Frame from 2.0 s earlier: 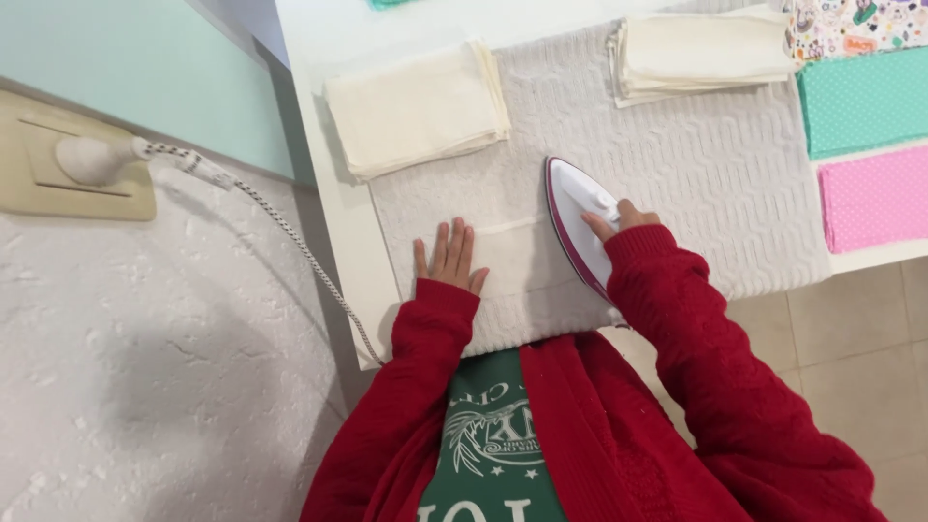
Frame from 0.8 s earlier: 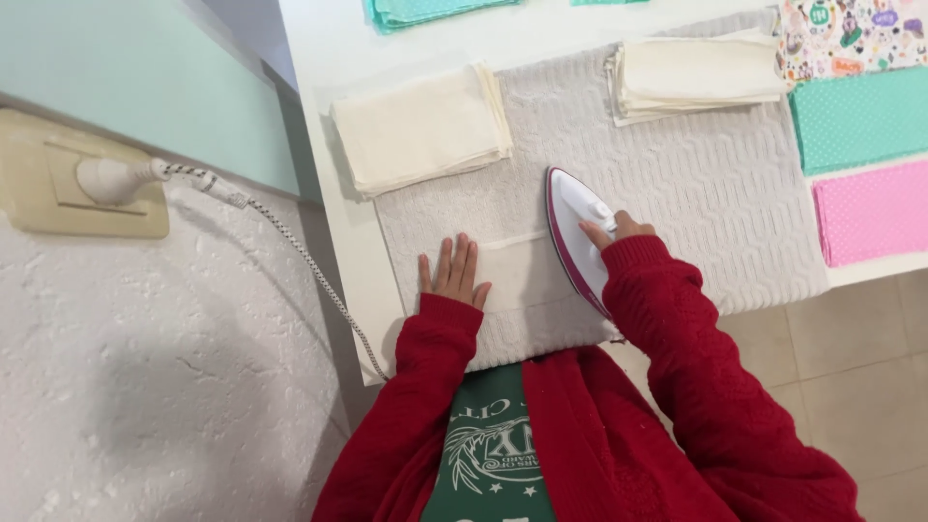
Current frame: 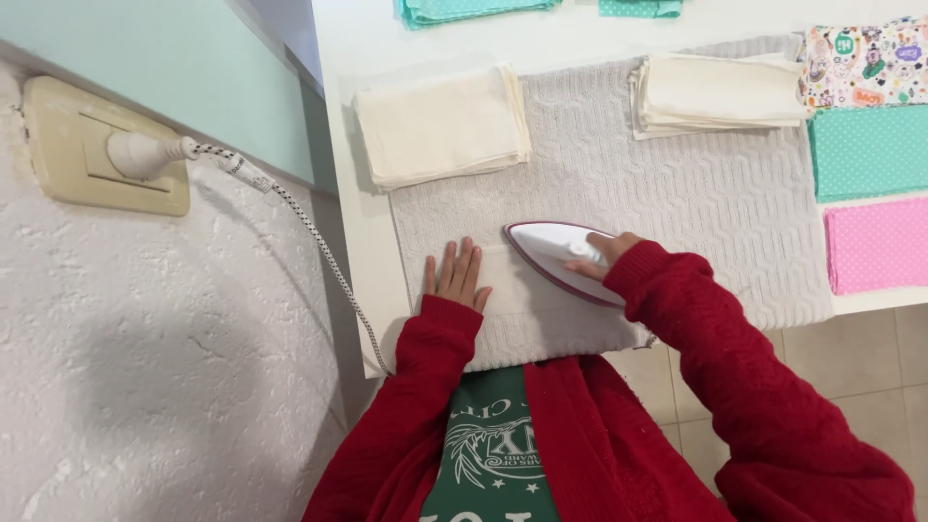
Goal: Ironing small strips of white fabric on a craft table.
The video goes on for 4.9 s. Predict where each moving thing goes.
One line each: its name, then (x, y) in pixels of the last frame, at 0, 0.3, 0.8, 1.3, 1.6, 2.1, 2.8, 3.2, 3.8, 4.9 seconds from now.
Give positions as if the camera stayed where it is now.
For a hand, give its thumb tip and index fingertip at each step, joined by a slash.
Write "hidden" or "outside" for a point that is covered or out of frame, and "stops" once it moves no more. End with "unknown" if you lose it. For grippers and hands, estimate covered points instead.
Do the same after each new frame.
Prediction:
white and magenta clothes iron: (577, 262) (519, 259) (492, 257) (486, 255) (497, 256) (539, 258) (687, 240) (690, 246) (612, 273) (595, 245)
left hand: (488, 288)/(477, 251) (458, 290)/(433, 257) (438, 289)/(413, 263) (441, 288)/(419, 260) (456, 286)/(433, 254) (486, 284)/(468, 246) (497, 259)/(500, 239) (563, 244)/(571, 235) (565, 253)/(581, 242) (552, 273)/(561, 241)
right hand: (567, 258)/(590, 248) (504, 261)/(527, 244) (474, 255)/(503, 241) (474, 252)/(504, 243) (483, 253)/(511, 245) (527, 254)/(556, 251) (685, 221)/(718, 224) (693, 250)/(725, 228) (612, 264)/(639, 265) (594, 240)/(616, 241)

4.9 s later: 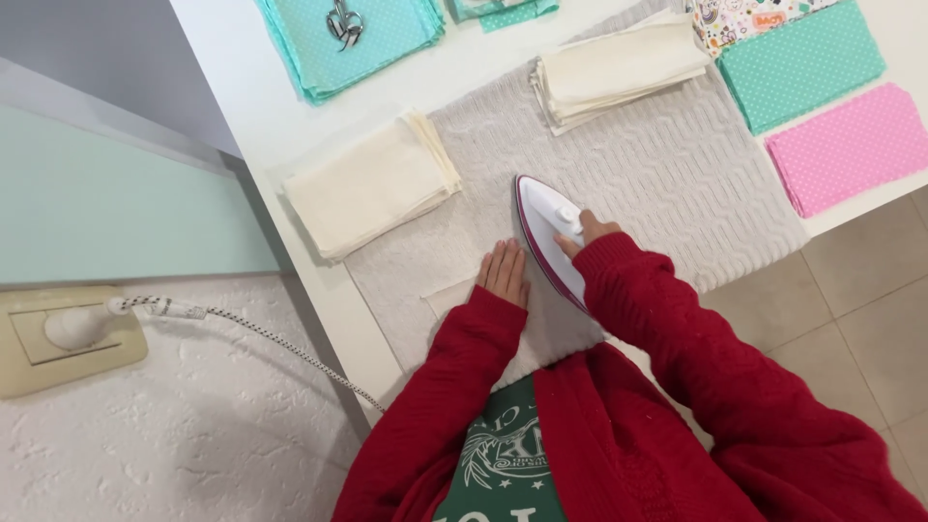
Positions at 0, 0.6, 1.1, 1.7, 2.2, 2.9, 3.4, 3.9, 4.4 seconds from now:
white and magenta clothes iron: (558, 242) (549, 237) (550, 237) (549, 232) (551, 235) (550, 232) (556, 235) (640, 227) (665, 224)
small white fabric strip: (455, 299) (455, 299) (455, 299) (455, 299) (455, 299) (455, 299) (455, 299) (455, 299) (519, 297)
left hand: (527, 282)/(523, 250) (527, 278)/(518, 247) (526, 278)/(518, 248) (525, 276)/(517, 247) (524, 274)/(516, 245) (525, 274)/(517, 245) (525, 273)/(518, 249) (538, 240)/(528, 229) (543, 252)/(535, 237)
right hand: (554, 239)/(578, 232) (545, 234)/(570, 231) (546, 231)/(572, 229) (545, 228)/(573, 225) (547, 227)/(574, 224) (547, 224)/(573, 222) (552, 232)/(580, 230) (638, 215)/(667, 210) (547, 288)/(566, 231)

